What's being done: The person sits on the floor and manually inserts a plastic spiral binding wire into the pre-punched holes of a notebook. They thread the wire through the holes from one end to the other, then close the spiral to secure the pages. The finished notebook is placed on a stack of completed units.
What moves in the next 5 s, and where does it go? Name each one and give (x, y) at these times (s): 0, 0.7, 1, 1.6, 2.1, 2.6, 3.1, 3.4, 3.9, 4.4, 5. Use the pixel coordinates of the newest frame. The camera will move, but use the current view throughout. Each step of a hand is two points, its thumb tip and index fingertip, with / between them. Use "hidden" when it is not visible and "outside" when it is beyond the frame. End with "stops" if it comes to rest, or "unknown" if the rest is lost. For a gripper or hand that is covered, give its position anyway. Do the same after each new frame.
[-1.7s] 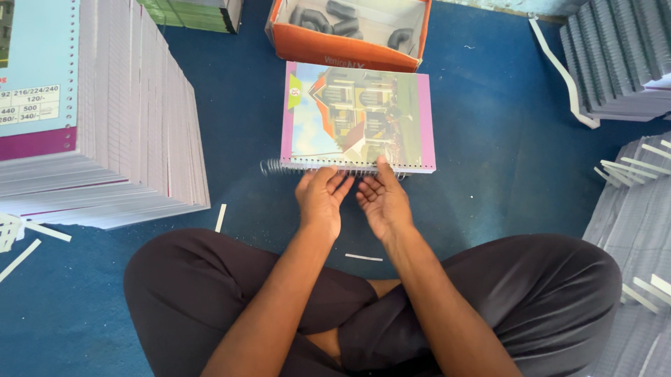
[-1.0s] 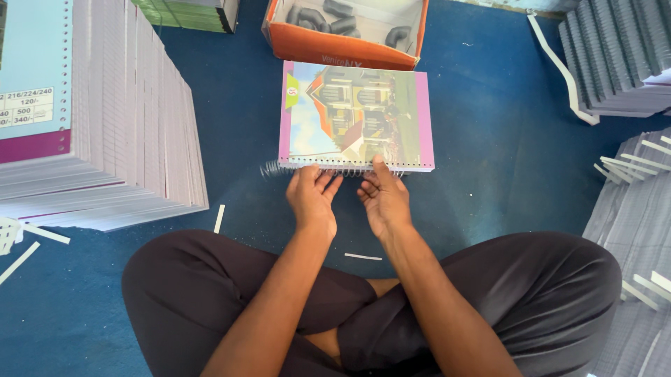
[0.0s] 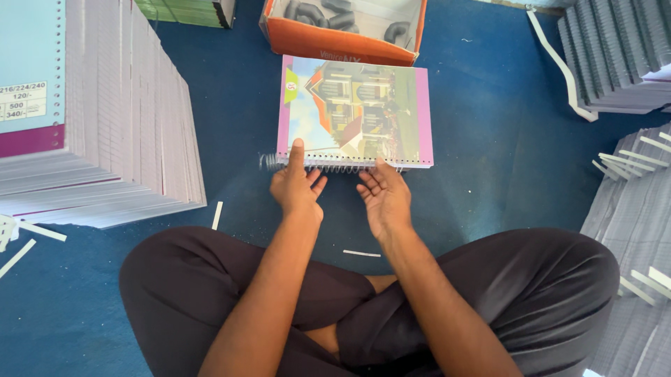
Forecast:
left hand: (298, 143)/(302, 161) (339, 159)/(337, 160) (340, 159)/(335, 159) (334, 162)/(329, 158) (323, 154)/(324, 154) (325, 155)/(327, 159) (325, 155)/(328, 161) (322, 159)/(319, 163) (291, 155)/(299, 154) (291, 144)/(297, 164) (325, 154)/(320, 165)
right hand: (383, 160)/(375, 162) (403, 163)/(386, 163) (404, 159)/(389, 163) (403, 152)/(382, 168) (392, 154)/(380, 170) (374, 162)/(371, 169) (369, 165)/(366, 166) (376, 154)/(365, 168) (366, 154)/(363, 167) (360, 166)/(362, 160) (368, 164)/(364, 163)

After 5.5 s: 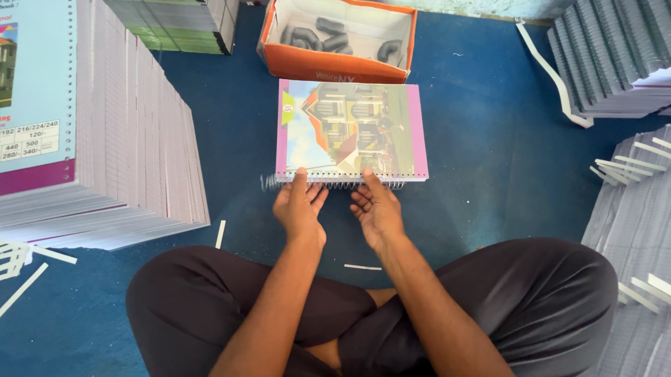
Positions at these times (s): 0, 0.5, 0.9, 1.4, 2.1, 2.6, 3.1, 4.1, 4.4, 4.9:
left hand: (301, 170)/(306, 173) (298, 166)/(302, 181) (324, 167)/(328, 174) (341, 179)/(336, 174) (343, 175)/(340, 172) (338, 169)/(339, 176) (322, 166)/(321, 178) (301, 165)/(308, 169) (290, 170)/(296, 173) (295, 160)/(303, 162)
right hand: (368, 171)/(365, 181) (401, 173)/(383, 179) (405, 173)/(389, 177) (405, 167)/(390, 175) (384, 169)/(377, 178) (383, 172)/(378, 175) (366, 176)/(367, 172) (359, 173)/(353, 172) (358, 174)/(355, 173) (345, 182)/(348, 171)

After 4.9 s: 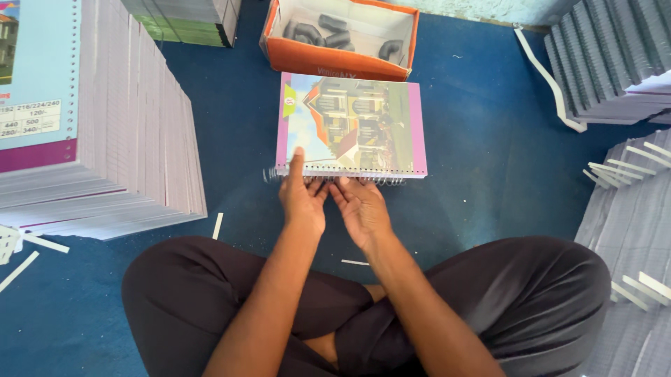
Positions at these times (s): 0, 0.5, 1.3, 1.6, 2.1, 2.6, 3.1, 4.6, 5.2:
left hand: (298, 155)/(305, 159) (323, 173)/(317, 165) (337, 171)/(330, 169) (334, 162)/(331, 176) (346, 169)/(340, 177) (332, 161)/(336, 171) (331, 162)/(335, 171) (339, 165)/(337, 174) (338, 166)/(332, 177)
right hand: (347, 179)/(350, 168) (352, 168)/(351, 171) (364, 165)/(360, 172) (376, 173)/(377, 171) (390, 165)/(375, 172) (411, 172)/(402, 171) (412, 171)/(405, 175) (403, 174)/(395, 174) (386, 171)/(380, 170)

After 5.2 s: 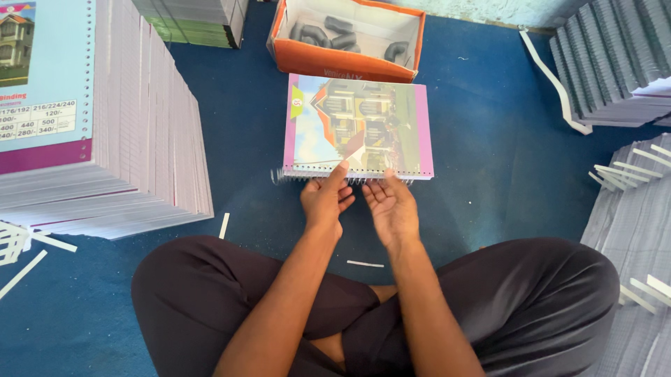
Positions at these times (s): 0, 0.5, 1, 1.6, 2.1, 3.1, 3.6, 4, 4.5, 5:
left hand: (343, 166)/(337, 176) (324, 169)/(321, 166) (312, 158)/(324, 168) (314, 158)/(312, 178) (296, 167)/(304, 166) (315, 161)/(323, 169) (325, 171)/(323, 170) (336, 172)/(330, 168) (343, 167)/(336, 168) (349, 166)/(346, 179)
right hand: (391, 171)/(385, 170) (389, 162)/(380, 176) (368, 175)/(373, 177) (372, 170)/(358, 173) (363, 172)/(359, 180) (362, 178)/(365, 175) (366, 177)/(366, 174) (368, 170)/(364, 175) (374, 172)/(378, 173) (387, 177)/(390, 176)

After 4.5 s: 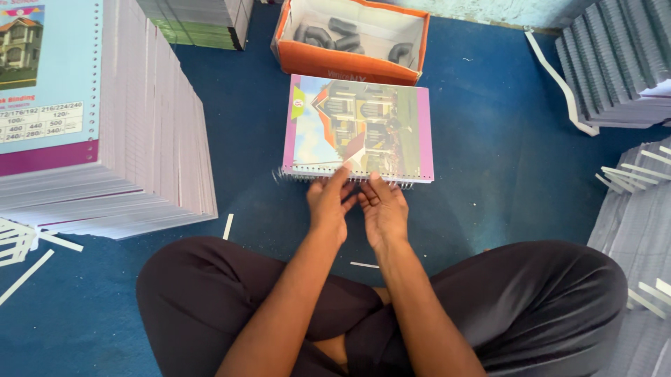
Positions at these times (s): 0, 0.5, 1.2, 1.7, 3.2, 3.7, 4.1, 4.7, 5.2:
left hand: (344, 170)/(338, 170) (350, 169)/(348, 181) (348, 171)/(346, 175) (352, 182)/(348, 176) (350, 178)/(344, 177) (342, 175)/(337, 172) (342, 175)/(338, 173) (335, 174)/(329, 172) (330, 168)/(326, 178)
right hand: (376, 174)/(379, 175) (388, 180)/(392, 178) (403, 181)/(405, 183) (405, 179)/(397, 178) (421, 181)/(406, 179) (419, 175)/(401, 178) (418, 180)/(403, 182) (421, 177)/(405, 178) (415, 178)/(403, 180)

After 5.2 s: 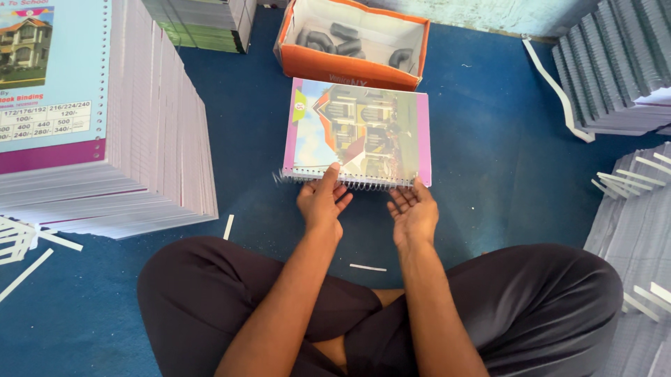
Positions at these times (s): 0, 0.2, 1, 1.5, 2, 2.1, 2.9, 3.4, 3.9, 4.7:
left hand: (335, 168)/(330, 178) (338, 171)/(331, 171) (304, 166)/(310, 165) (293, 162)/(307, 164) (300, 160)/(313, 172) (312, 165)/(319, 170) (362, 173)/(354, 183) (360, 175)/(356, 184) (356, 177)/(353, 173) (353, 168)/(355, 173)
right hand: (419, 179)/(407, 181) (421, 177)/(409, 182) (381, 178)/(385, 176) (381, 171)/(371, 175) (388, 175)/(382, 175) (395, 176)/(386, 174) (408, 182)/(400, 180) (420, 177)/(405, 182) (423, 175)/(408, 180) (402, 184)/(402, 180)

